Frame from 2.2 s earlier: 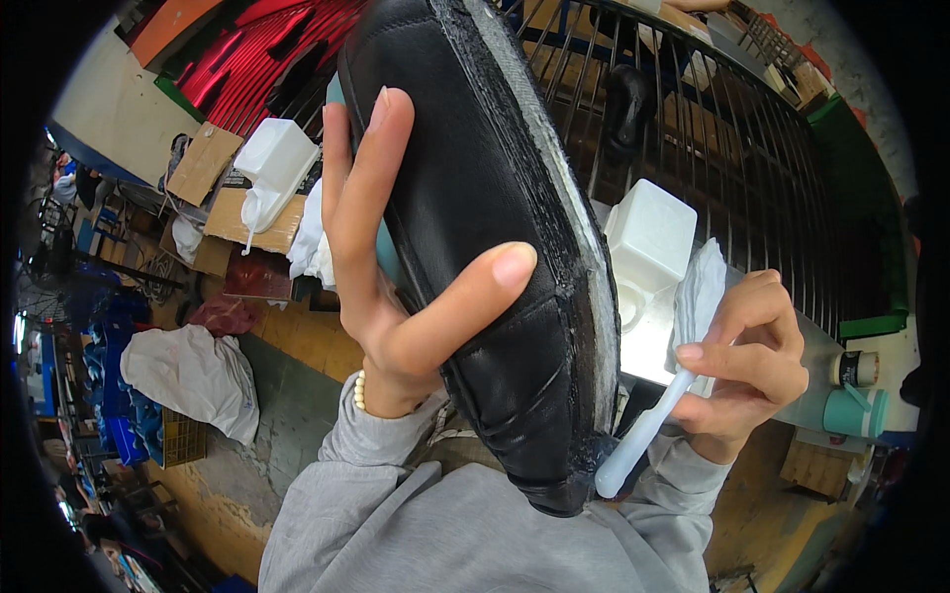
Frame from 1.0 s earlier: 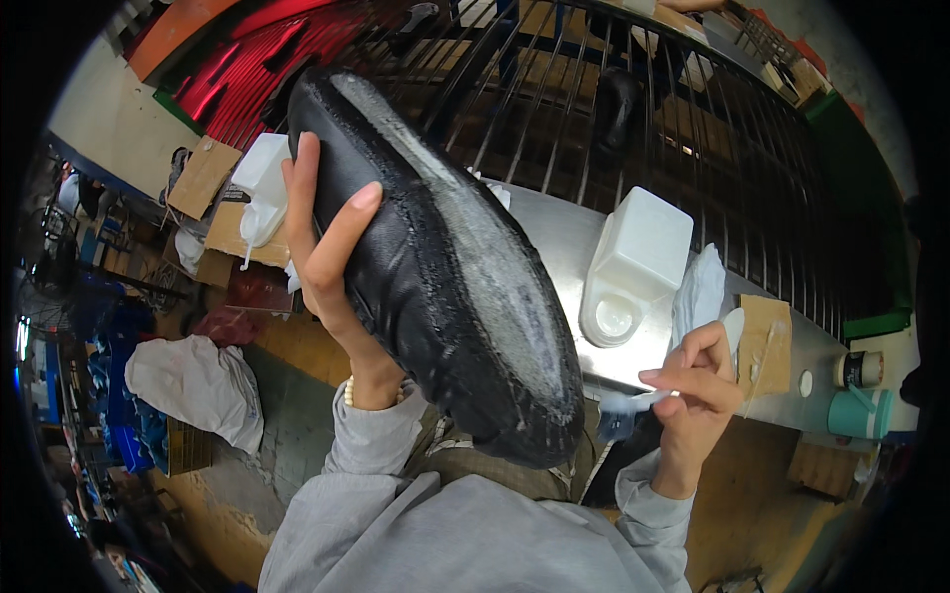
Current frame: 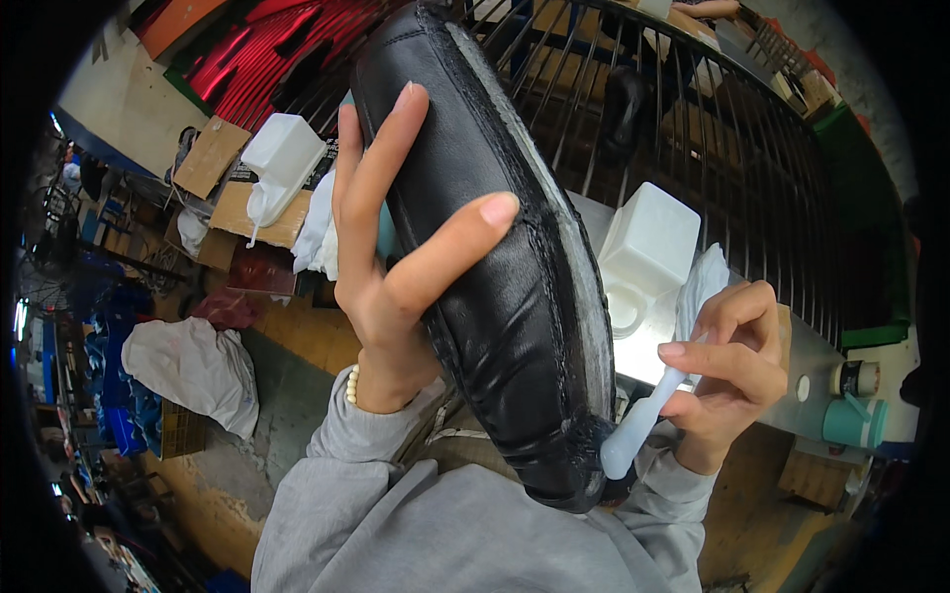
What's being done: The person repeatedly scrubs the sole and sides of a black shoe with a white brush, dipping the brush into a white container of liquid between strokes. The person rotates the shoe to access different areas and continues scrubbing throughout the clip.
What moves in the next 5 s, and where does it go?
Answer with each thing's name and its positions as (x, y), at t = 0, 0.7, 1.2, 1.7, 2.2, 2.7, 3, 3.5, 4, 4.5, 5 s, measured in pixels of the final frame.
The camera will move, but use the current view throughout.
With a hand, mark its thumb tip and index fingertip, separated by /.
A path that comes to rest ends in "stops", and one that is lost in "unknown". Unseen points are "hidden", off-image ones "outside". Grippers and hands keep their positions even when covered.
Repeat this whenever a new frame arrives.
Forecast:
black leather shoe: (487, 259) (514, 294) (517, 299) (536, 322) (549, 340) (551, 368) (550, 386) (536, 399) (511, 385) (473, 306) (506, 269)
white brush with black bristles: (647, 411) (656, 421) (659, 420) (652, 408) (652, 361) (647, 381) (632, 386) (615, 391) (541, 323) (779, 307) (752, 301)
left hand: (539, 247)/(508, 194) (536, 252)/(494, 174) (539, 258)/(504, 174) (542, 289)/(516, 192) (561, 327)/(550, 225) (569, 367)/(577, 287) (554, 367)/(604, 343) (543, 398)/(579, 353) (521, 384)/(574, 332) (344, 309)/(511, 247) (502, 192)/(596, 203)
right hand: (617, 426)/(663, 344) (626, 441)/(670, 363) (631, 435)/(676, 354) (628, 424)/(665, 340) (627, 374)/(667, 289) (620, 401)/(652, 307) (621, 399)/(643, 310) (615, 383)/(621, 306) (582, 343)/(583, 302) (745, 319)/(752, 314) (736, 315)/(742, 314)

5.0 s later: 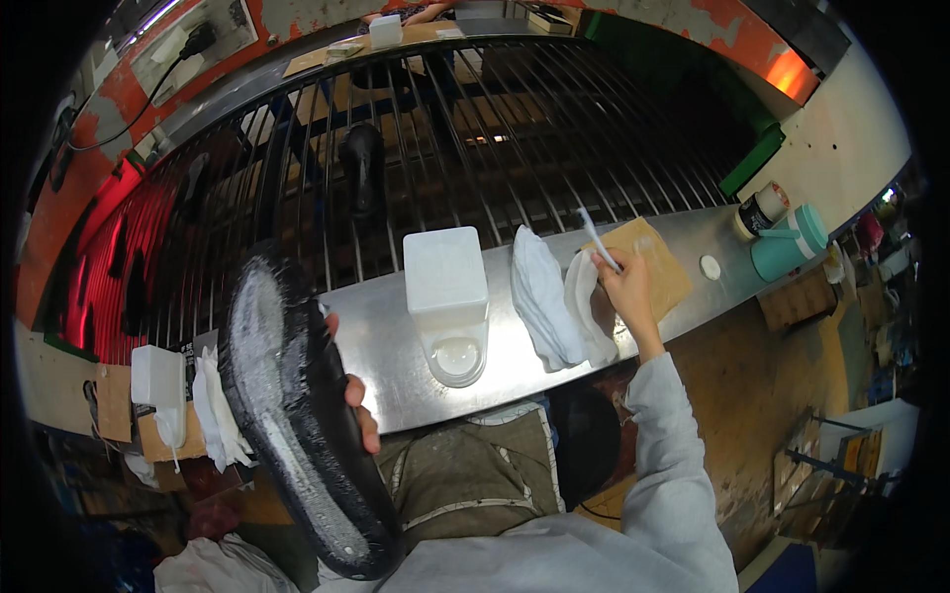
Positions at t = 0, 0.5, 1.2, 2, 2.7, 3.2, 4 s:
black leather shoe: (304, 415) (449, 371) (524, 354) (515, 355) (340, 309) (349, 326) (371, 380)
white brush with black bristles: (598, 242) (608, 264) (641, 298) (660, 339) (537, 494) (383, 237) (377, 282)
white sole-shaped pad: (585, 299) (592, 309) (597, 326) (615, 314) (501, 489) (266, 481) (312, 410)
left hand: (268, 360)/(339, 313) (385, 319)/(493, 317) (471, 295)/(563, 300) (481, 303)/(552, 294) (235, 310)/(351, 240) (248, 356)/(335, 288) (269, 380)/(347, 319)
right hand: (591, 265)/(597, 259) (597, 288)/(602, 287) (609, 318)/(613, 309) (622, 336)/(623, 329) (529, 502)/(515, 491) (311, 405)/(312, 373) (364, 452)/(372, 315)

